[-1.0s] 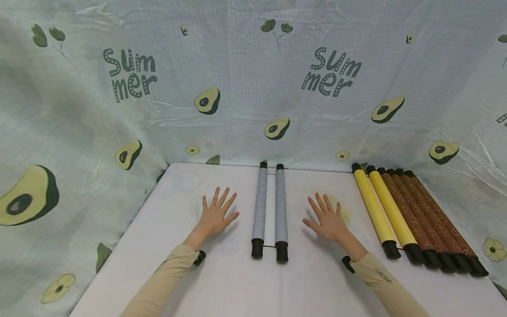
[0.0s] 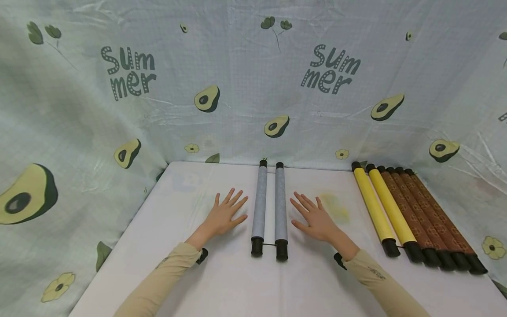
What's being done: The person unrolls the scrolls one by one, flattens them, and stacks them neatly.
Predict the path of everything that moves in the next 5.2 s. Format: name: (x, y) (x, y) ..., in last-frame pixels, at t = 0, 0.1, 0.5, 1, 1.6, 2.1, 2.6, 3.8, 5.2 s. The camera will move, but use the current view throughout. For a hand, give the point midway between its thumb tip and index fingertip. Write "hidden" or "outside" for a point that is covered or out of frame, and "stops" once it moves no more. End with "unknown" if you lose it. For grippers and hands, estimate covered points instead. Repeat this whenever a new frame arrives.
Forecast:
left hand: (244, 206) (246, 207) (254, 211) (259, 215) (260, 219) (259, 224) (254, 223) (249, 227) (236, 231)
right hand: (288, 210) (286, 211) (279, 215) (274, 219) (274, 221) (278, 224) (283, 224) (287, 228) (297, 230)

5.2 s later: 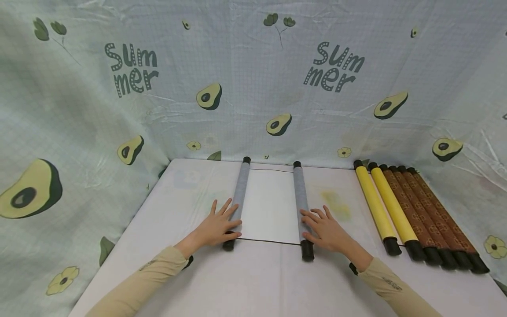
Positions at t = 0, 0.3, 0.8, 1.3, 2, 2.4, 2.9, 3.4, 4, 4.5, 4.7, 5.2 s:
right hand: (299, 228) (300, 228) (305, 230) (310, 232) (317, 234) (320, 234) (322, 237) (327, 237) (332, 241) (336, 241) (337, 244) (343, 246)

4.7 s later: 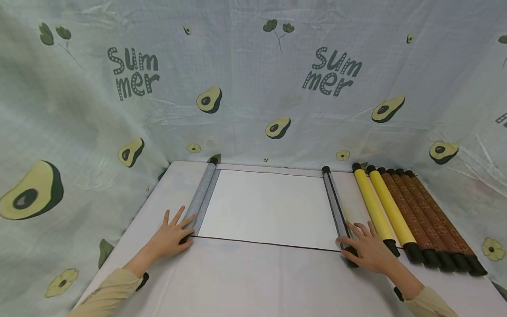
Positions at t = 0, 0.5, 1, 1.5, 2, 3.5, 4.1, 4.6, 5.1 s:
left hand: (190, 237) (190, 235) (189, 237) (187, 236) (187, 236) (209, 226) (233, 226) (247, 238) (255, 246)
right hand: (336, 246) (342, 248) (346, 250) (348, 250) (348, 249) (359, 228) (367, 217) (366, 215) (371, 221)

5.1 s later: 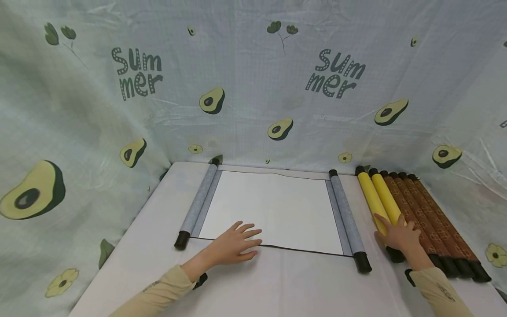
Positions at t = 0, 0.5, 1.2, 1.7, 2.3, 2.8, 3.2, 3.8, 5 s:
yellow scroll with black ends: (383, 210) (384, 210) (383, 209) (383, 210) (375, 211) (361, 208) (341, 210) (314, 208) (281, 215)
left hand: (256, 247) (254, 248) (254, 251) (251, 252) (240, 252) stops
right hand: (373, 224) (376, 225) (373, 225) (374, 224) (366, 224) (357, 223) (341, 225) (316, 226) (282, 232)

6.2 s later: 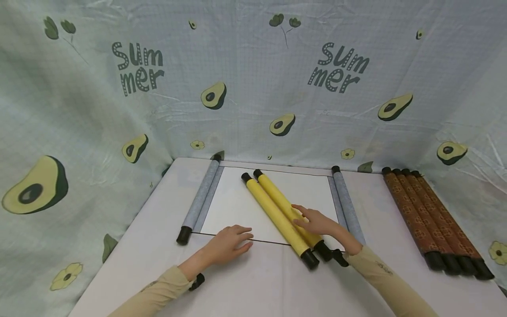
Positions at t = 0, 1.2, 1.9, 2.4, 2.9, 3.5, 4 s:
left hand: (249, 241) (246, 212) (247, 208) (254, 208) (256, 206) (258, 203) (264, 199)
right hand: (289, 214) (287, 202) (286, 203) (286, 204) (285, 204) (282, 206) (282, 201)

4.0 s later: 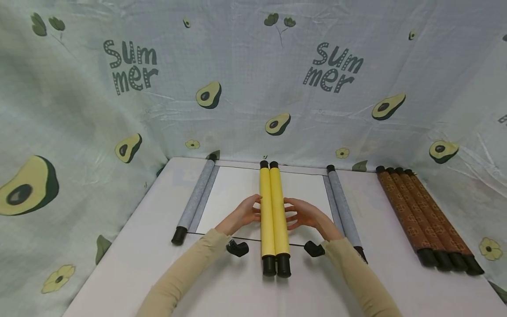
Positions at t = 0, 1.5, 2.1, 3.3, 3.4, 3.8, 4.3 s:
left hand: (260, 199) (270, 202) (267, 201) (266, 200) (268, 201) (270, 205) (268, 205)
right hand: (278, 200) (279, 208) (283, 208) (288, 205) (288, 205) (288, 209) (290, 209)

